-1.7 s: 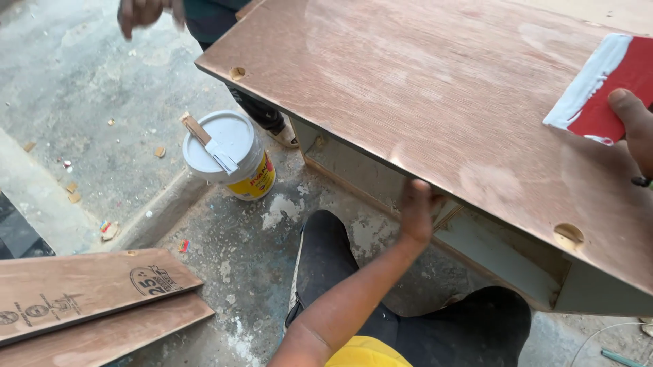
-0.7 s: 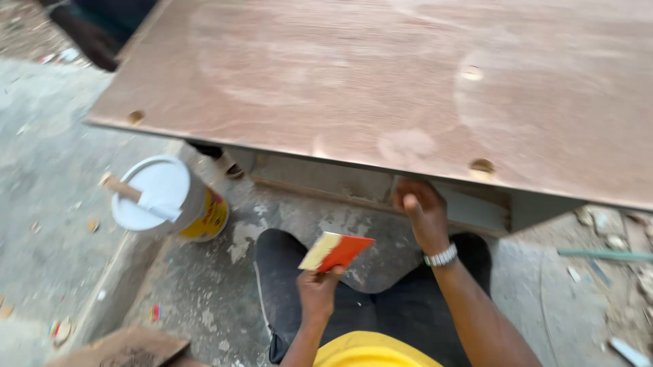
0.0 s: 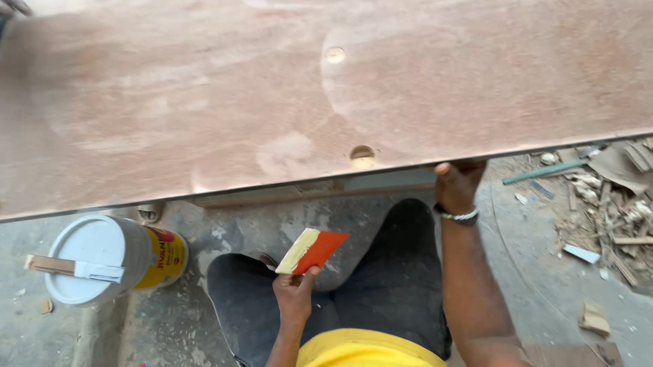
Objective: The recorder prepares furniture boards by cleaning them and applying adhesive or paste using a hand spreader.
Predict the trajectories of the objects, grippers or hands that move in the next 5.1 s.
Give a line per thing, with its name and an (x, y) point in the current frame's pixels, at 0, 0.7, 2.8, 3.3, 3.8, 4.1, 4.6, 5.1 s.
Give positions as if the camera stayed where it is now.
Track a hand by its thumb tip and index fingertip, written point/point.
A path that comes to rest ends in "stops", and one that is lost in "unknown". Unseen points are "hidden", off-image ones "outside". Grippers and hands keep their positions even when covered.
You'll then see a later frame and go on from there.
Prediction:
red hand spreader with white-coated edge: (311, 252) (341, 244) hidden hidden outside outside outside outside
left hand: (317, 268)/(310, 256) (343, 261)/(335, 247) (288, 113)/(220, 107) (287, 105)/(216, 103) (283, 103)/(213, 104) (323, 96)/(247, 116) (357, 93)/(278, 113) (361, 97)/(280, 114)
right hand: (440, 167)/(459, 137) (630, 152)/(599, 148) unknown

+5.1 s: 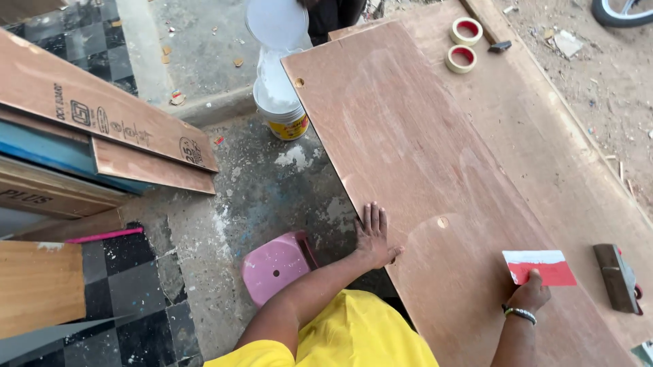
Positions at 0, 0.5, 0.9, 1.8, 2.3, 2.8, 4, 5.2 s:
red hand spreader with white-coated edge: (539, 268) (539, 269) (535, 268) (528, 266) (526, 263) (527, 262) (524, 259) (531, 262)
left hand: (402, 249)/(380, 209) (401, 251)/(379, 209) (401, 250)/(380, 208) (400, 231)/(379, 199) (403, 198)/(376, 172) (402, 198)/(376, 172) (399, 196)/(374, 171) (403, 212)/(375, 170)
right hand: (537, 271)/(530, 269) (537, 267)/(531, 267) (531, 266)/(523, 267) (524, 268)/(515, 268) (522, 264)/(509, 275) (521, 264)/(509, 272) (518, 260)/(509, 270) (524, 263)/(520, 261)

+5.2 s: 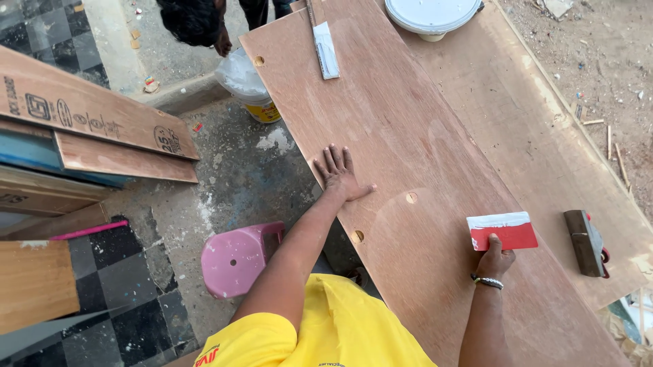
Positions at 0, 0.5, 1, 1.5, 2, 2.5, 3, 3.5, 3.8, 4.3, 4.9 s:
red hand spreader with white-coated edge: (502, 231) (502, 231) (499, 227) (495, 226) (492, 227) (441, 198) (456, 206) (452, 203) stops
left hand: (373, 190)/(343, 148) (360, 197)/(349, 155) (354, 198)/(347, 155) (355, 198)/(344, 162) (354, 198)/(345, 162) (352, 211)/(344, 162) (347, 222)/(343, 162) stops
right hand: (495, 233)/(492, 231) (494, 230)/(495, 229) (493, 227)/(492, 225) (488, 230)/(485, 229) (485, 233)/(484, 231) (446, 201)/(442, 201) (465, 201)/(456, 209) (461, 197)/(450, 212) stops

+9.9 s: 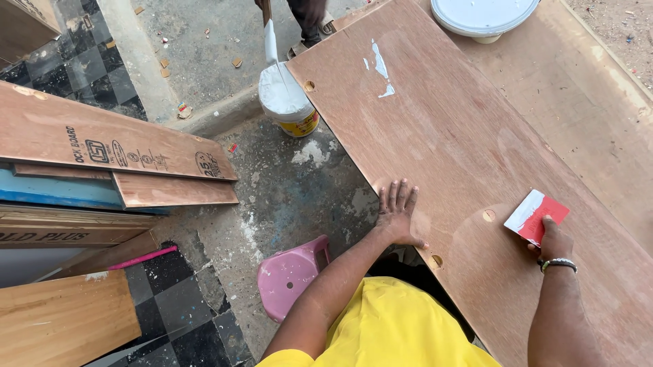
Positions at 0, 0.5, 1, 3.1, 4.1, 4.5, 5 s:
red hand spreader with white-coated edge: (537, 217) (537, 217) (534, 219) hidden (546, 232) stops
left hand: (424, 250)/(414, 187) (424, 251)/(414, 188) (424, 250)/(412, 190) (386, 191)/(385, 199) (397, 218)/(391, 211) (339, 206)/(334, 205) (292, 241)/(281, 241)

